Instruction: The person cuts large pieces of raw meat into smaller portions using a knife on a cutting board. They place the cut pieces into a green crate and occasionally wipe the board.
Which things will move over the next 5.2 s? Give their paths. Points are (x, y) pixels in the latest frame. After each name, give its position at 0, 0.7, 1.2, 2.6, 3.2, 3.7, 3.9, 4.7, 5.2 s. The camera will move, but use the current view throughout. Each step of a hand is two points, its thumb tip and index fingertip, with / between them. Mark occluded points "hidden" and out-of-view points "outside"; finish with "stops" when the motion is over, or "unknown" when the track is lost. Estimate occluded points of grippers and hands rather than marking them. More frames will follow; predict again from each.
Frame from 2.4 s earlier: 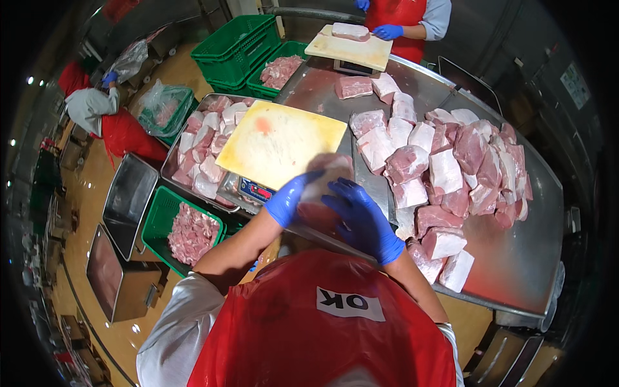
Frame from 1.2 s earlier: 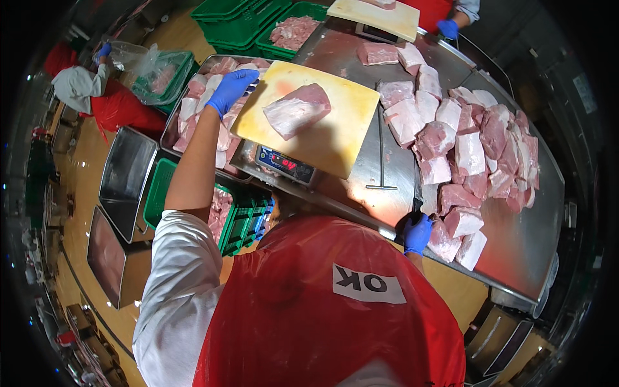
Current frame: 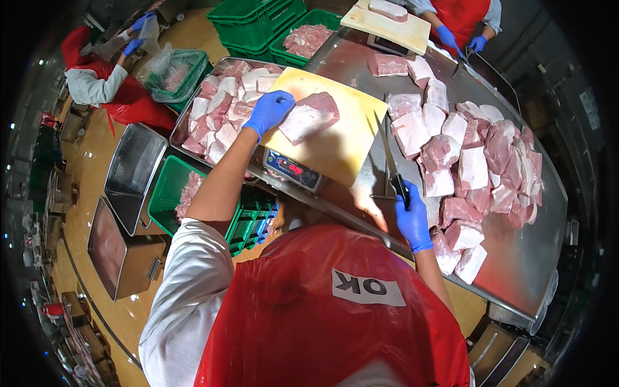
black-handled butcher knife: (392, 163) (355, 126) (354, 125) (341, 105) (424, 196) (408, 187) (383, 158) (371, 156) (385, 162)
thin pink meat trimming: hidden hidden hidden (330, 106) (336, 106) (348, 79) (324, 63) (205, 236) hidden
left hand: (291, 102)/(291, 104) (319, 114)/(317, 103) (327, 113)/(328, 101) (323, 115)/(321, 106) (329, 103)/(328, 98) (337, 73)/(334, 77) (308, 58)/(308, 61) (203, 237)/(203, 241) (208, 208)/(201, 207)
right hand: (399, 197)/(403, 182) (370, 160)/(363, 136) (365, 167)/(360, 136) (341, 136)/(338, 117) (418, 229)/(420, 207) (408, 229)/(411, 207) (398, 195)/(395, 173) (394, 189)/(390, 168) (404, 200)/(400, 178)

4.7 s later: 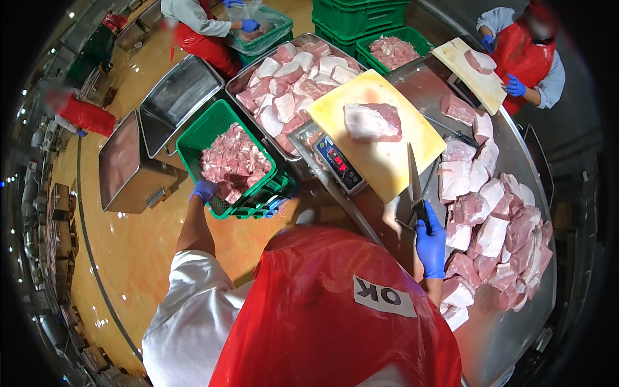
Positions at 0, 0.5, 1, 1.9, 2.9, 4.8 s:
black-handled butcher knife: (416, 184) (425, 194) (421, 184) (422, 191) (422, 190) (431, 195)
left hand: (220, 189)/(218, 192) (237, 165)/(230, 161) (248, 161)/(239, 158) (246, 161)/(238, 154) (253, 166)/(244, 164) (289, 109)/(292, 105)
right hand: (421, 223)/(425, 202) (424, 236)/(429, 215) (425, 223)/(430, 203) (423, 236)/(428, 216) (424, 238)/(430, 219) (430, 230)/(434, 217)

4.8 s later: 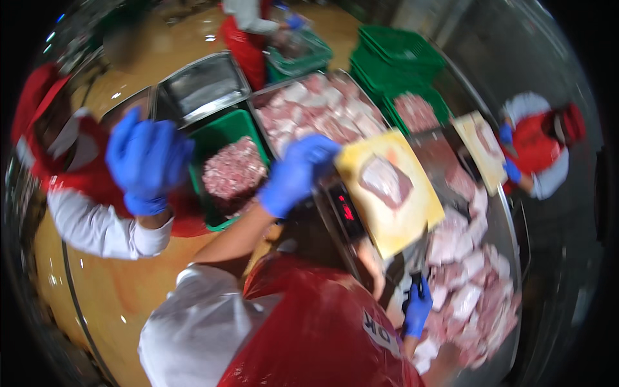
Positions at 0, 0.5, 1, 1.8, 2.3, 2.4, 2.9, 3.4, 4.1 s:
black-handled butcher knife: (421, 256) (415, 245) (396, 225) (422, 230) (409, 179) (410, 182) (413, 216) (420, 228) (416, 213)
left hand: (331, 156)/(335, 153) (369, 165)/(360, 150) (380, 153)/(379, 150) (401, 189)/(404, 182) (397, 188)/(399, 177) (395, 188)/(396, 177) (393, 188)/(396, 177) (362, 201)/(384, 172) (389, 191)/(398, 180)
right hand: (413, 287)/(419, 276) (407, 274)/(414, 262) (393, 246)/(401, 232) (421, 266)/(432, 248) (414, 210)/(414, 188) (416, 215)/(414, 196) (415, 258)/(420, 236) (420, 259)/(427, 243) (421, 241)/(422, 217)

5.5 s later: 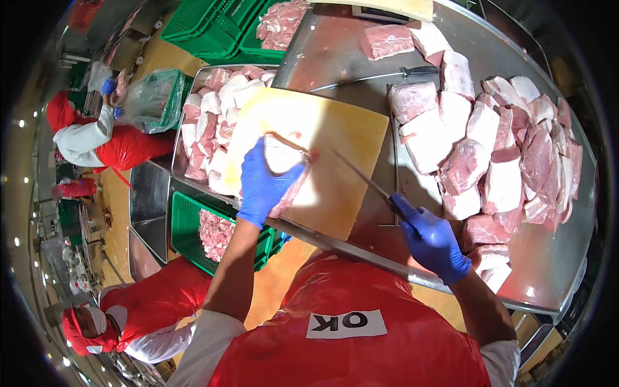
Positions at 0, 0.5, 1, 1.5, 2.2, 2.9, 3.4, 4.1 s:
large pork piece with white fat: (282, 172) (283, 177) (282, 177) (286, 176) (276, 168) (291, 179) (285, 162) (297, 170)
black-handled butcher knife: (372, 184) (338, 166) (307, 146) (333, 157) (412, 172) (365, 200) (359, 252) (327, 207)
left hand: (298, 168)/(270, 140) (304, 171)/(296, 150) (302, 173)/(296, 151) (300, 174)/(292, 158) (335, 164)/(330, 154) (295, 175)/(301, 173) (310, 183)/(310, 175) (349, 168)/(342, 159)
right hand: (405, 226)/(397, 195) (390, 206)/(371, 173) (362, 158)/(339, 144) (370, 181)/(354, 158) (424, 224)/(425, 199) (380, 245)/(385, 219) (368, 289)/(376, 270) (329, 248)/(339, 221)

